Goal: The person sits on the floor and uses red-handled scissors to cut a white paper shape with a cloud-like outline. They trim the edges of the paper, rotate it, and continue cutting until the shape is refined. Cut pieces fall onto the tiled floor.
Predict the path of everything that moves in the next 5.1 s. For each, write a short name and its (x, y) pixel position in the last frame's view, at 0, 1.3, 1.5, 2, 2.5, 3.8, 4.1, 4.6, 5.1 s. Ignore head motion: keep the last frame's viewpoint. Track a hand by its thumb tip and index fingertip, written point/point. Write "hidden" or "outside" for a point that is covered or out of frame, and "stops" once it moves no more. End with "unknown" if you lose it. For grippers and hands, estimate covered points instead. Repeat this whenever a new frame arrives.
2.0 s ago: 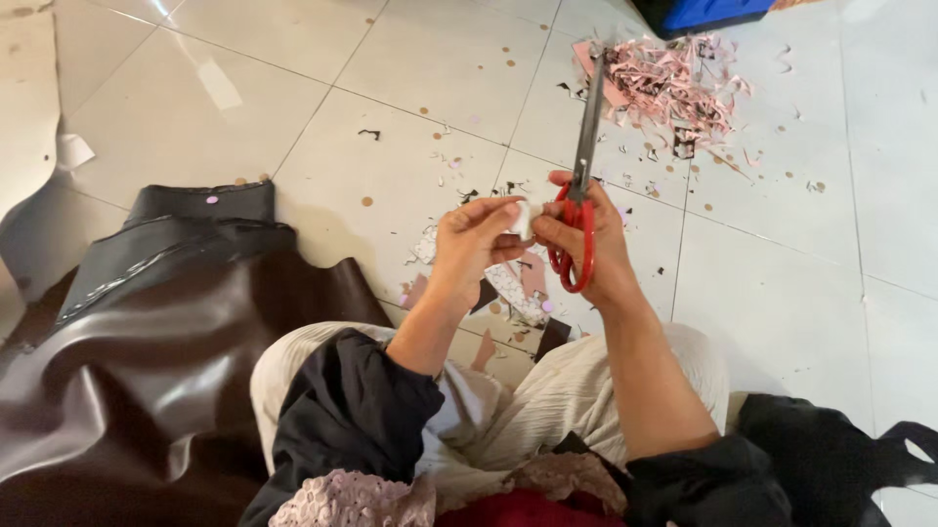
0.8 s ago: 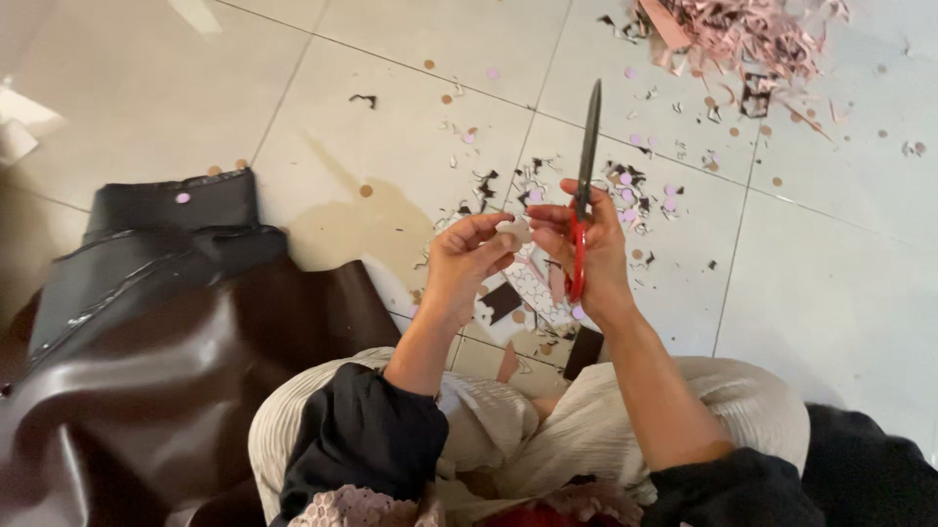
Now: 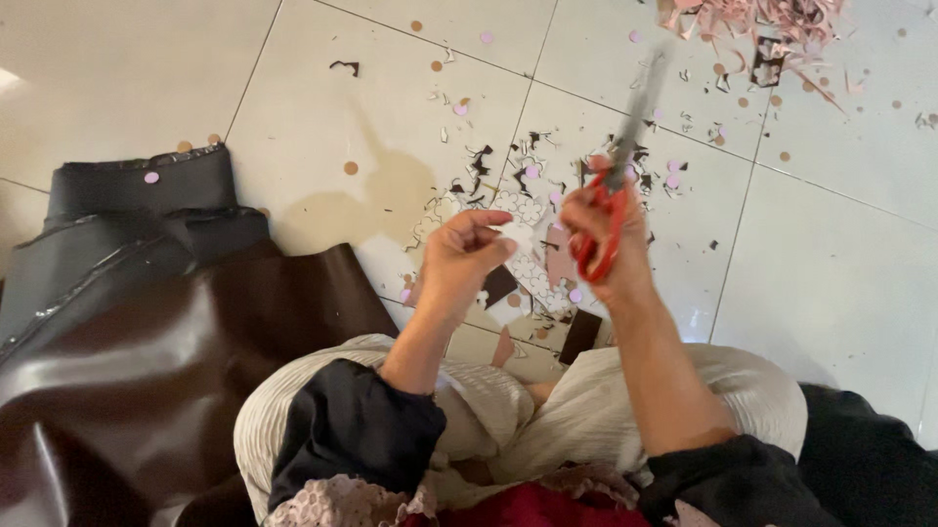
red-handled scissors: (616, 176) (527, 253) (523, 258) (521, 266) (526, 266) (555, 276) (556, 276) (554, 278) (563, 278)
white cloud-shaped paper cutout: (511, 237) (409, 186) (410, 182) (417, 180) (421, 184) (438, 196) (438, 197) (441, 202) (449, 208)
left hand: (512, 244)/(508, 219) (420, 196)/(399, 158) (422, 195)/(401, 157) (428, 197)/(408, 158) (430, 197)/(414, 161) (440, 202)/(435, 176) (440, 203)/(436, 180) (443, 209)/(438, 182) (451, 214)/(447, 189)
right hand: (571, 203)/(594, 163) (506, 281)/(507, 241) (504, 287)/(507, 243) (500, 298)/(504, 247) (503, 296)/(513, 249) (539, 308)/(540, 257) (542, 311)/(540, 257) (544, 313)/(535, 263) (558, 317)/(550, 275)

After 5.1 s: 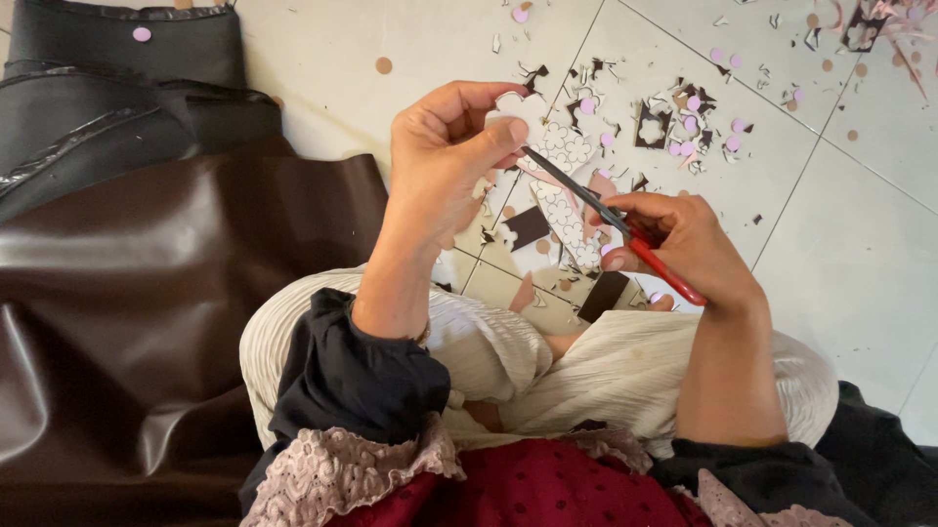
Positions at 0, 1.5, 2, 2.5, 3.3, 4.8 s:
red-handled scissors: (617, 224) (677, 172) (725, 178) (655, 177) (646, 165) (621, 216)
white cloud-shaped paper cutout: (517, 117) (584, 195) (562, 184) (583, 178) (580, 163) (572, 164)
left hand: (520, 124)/(518, 93) (593, 188)/(597, 183) (568, 181)/(573, 180) (575, 178)/(573, 164) (562, 152)/(564, 142) (584, 168)/(529, 59)
right hand: (605, 266)/(601, 219) (607, 190)/(646, 155) (677, 155)/(722, 151) (591, 195)/(631, 150) (602, 197)/(620, 146) (635, 262)/(581, 202)

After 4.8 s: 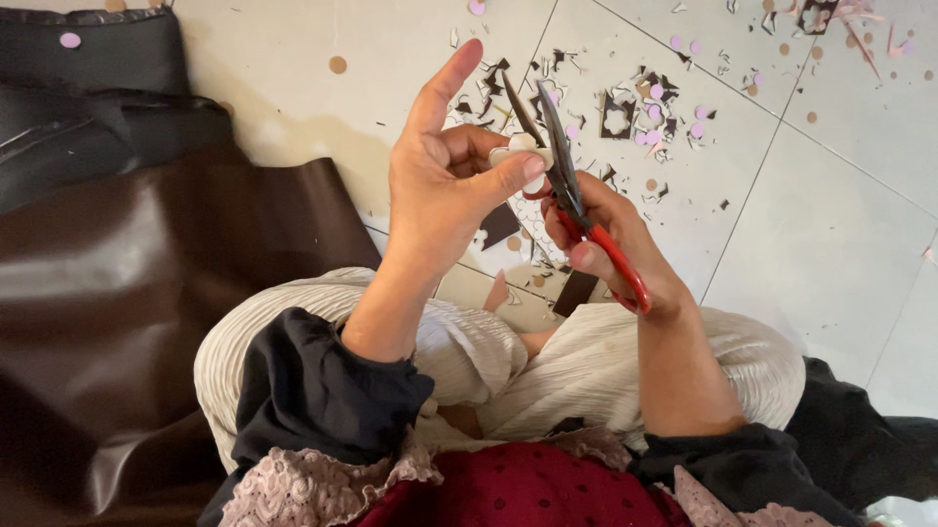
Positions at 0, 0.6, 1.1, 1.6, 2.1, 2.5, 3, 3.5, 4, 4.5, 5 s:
red-handled scissors: (573, 209) (579, 216) (588, 224) (583, 226) (585, 227) (618, 178) (618, 171) (631, 158) (639, 152) (609, 158) (630, 151)
white cloud-shaped paper cutout: (522, 158) (528, 167) (525, 179) (528, 189) (527, 191) (534, 175) (552, 190) (554, 184) (547, 166) (550, 169) (536, 184)
left hand: (533, 162)/(472, 50) (543, 169)/(485, 55) (542, 184)/(493, 70) (544, 194)/(497, 76) (543, 195)/(496, 78) (532, 169)/(513, 102) (540, 172)/(544, 172) (536, 163)/(531, 170) (533, 168)/(530, 158) (521, 166)/(528, 149) (523, 180)/(542, 161)
right hand: (584, 258)/(536, 196) (599, 267)/(542, 203) (605, 276)/(548, 215) (621, 276)/(542, 218) (620, 273)/(546, 226) (598, 232)/(580, 152) (562, 206)/(582, 152) (576, 192)/(597, 140) (580, 178)/(608, 133) (566, 185)/(584, 142) (579, 174)/(600, 127)

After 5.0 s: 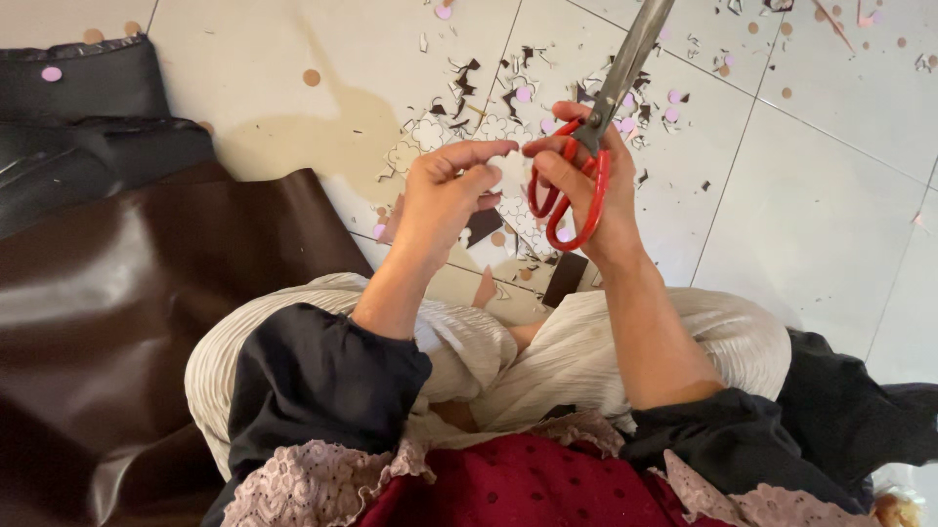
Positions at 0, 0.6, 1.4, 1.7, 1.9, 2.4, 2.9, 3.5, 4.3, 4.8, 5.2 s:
red-handled scissors: (592, 132) (558, 152) (528, 189) (527, 189) (527, 187) (534, 188) (544, 175) (529, 183) (529, 180) (532, 187) (539, 190)
white cloud-shaped paper cutout: (507, 171) (457, 138) (415, 85) (414, 85) (418, 88) (424, 90) (430, 106) (480, 138) (483, 143) stops
left hand: (494, 168)/(510, 149) (467, 138)/(470, 114) (421, 101)/(403, 67) (419, 101)/(400, 66) (422, 105)/(403, 71) (424, 106)/(411, 72) (431, 114)/(414, 88) (492, 138)/(470, 108) (495, 147)/(469, 104) (495, 151)/(469, 102) (498, 157)/(471, 104)
right hand: (544, 158)/(563, 110) (526, 173)/(529, 128) (509, 232)/(503, 177) (511, 236)/(503, 177) (511, 235)/(502, 180) (518, 236)/(510, 186) (525, 220)/(510, 157) (527, 222)/(512, 144) (538, 221)/(511, 165) (543, 222)/(511, 183) (548, 226)/(518, 190)

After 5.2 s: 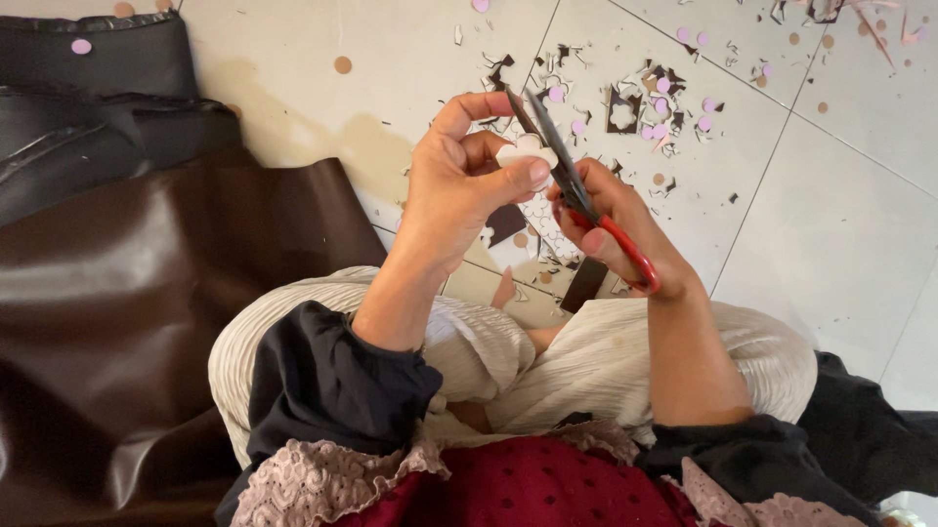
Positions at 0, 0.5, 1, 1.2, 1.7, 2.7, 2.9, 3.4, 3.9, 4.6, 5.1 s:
red-handled scissors: (580, 202) (578, 204) (572, 203) (570, 203) (585, 189) (564, 189) (562, 182) (562, 185) (560, 198) (616, 159) (625, 156)
white cloud-shaped paper cutout: (526, 157) (528, 161) (525, 160) (525, 161) (518, 159) (512, 138) (510, 135) (512, 132) (509, 139) (543, 177) (557, 173)
left hand: (542, 166)/(516, 108) (543, 171)/(520, 115) (541, 169)/(513, 113) (540, 171)/(511, 115) (536, 164)/(509, 134) (523, 150)/(497, 124) (521, 146)/(497, 118) (520, 148)/(502, 117) (521, 150)/(500, 118) (536, 188)/(545, 142) (535, 170)/(534, 166)
right hand: (593, 242)/(554, 199) (634, 248)/(539, 193) (627, 252)/(536, 190) (633, 249)/(533, 188) (637, 241)/(553, 184) (595, 233)/(543, 190) (585, 231)/(539, 186) (578, 230)/(538, 185) (559, 242)/(545, 193) (570, 190)/(592, 137) (580, 181)/(601, 133)

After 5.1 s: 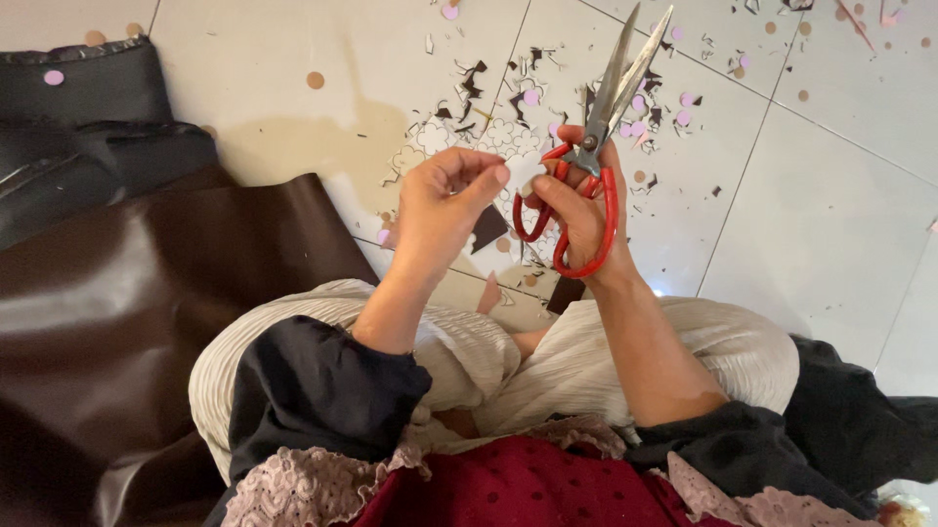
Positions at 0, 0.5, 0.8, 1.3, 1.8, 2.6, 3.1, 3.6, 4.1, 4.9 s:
red-handled scissors: (588, 152) (586, 156) (594, 156) (593, 155) (555, 169) (522, 205) (520, 205) (521, 206) (525, 209) (530, 217)
white cloud-shaped paper cutout: (523, 173) (520, 179) (523, 175) (530, 162) (482, 164) (468, 164) (471, 166) (472, 166) (474, 168) (472, 180)
left hand: (500, 171)/(500, 167) (498, 173)/(496, 174) (505, 169)/(502, 173) (528, 184)/(515, 172) (471, 151)/(467, 137) (484, 160)/(452, 117) (488, 164)/(445, 130) (491, 166)/(445, 131) (491, 170)/(448, 132) (490, 179)/(446, 151)
right hand: (545, 180)/(564, 131) (542, 179)/(569, 133) (546, 179)/(577, 135) (548, 176)/(571, 134) (528, 194)/(537, 152) (540, 254)/(513, 174) (538, 255)/(512, 171) (544, 246)/(509, 171) (562, 251)/(512, 179) (559, 269)/(511, 172)

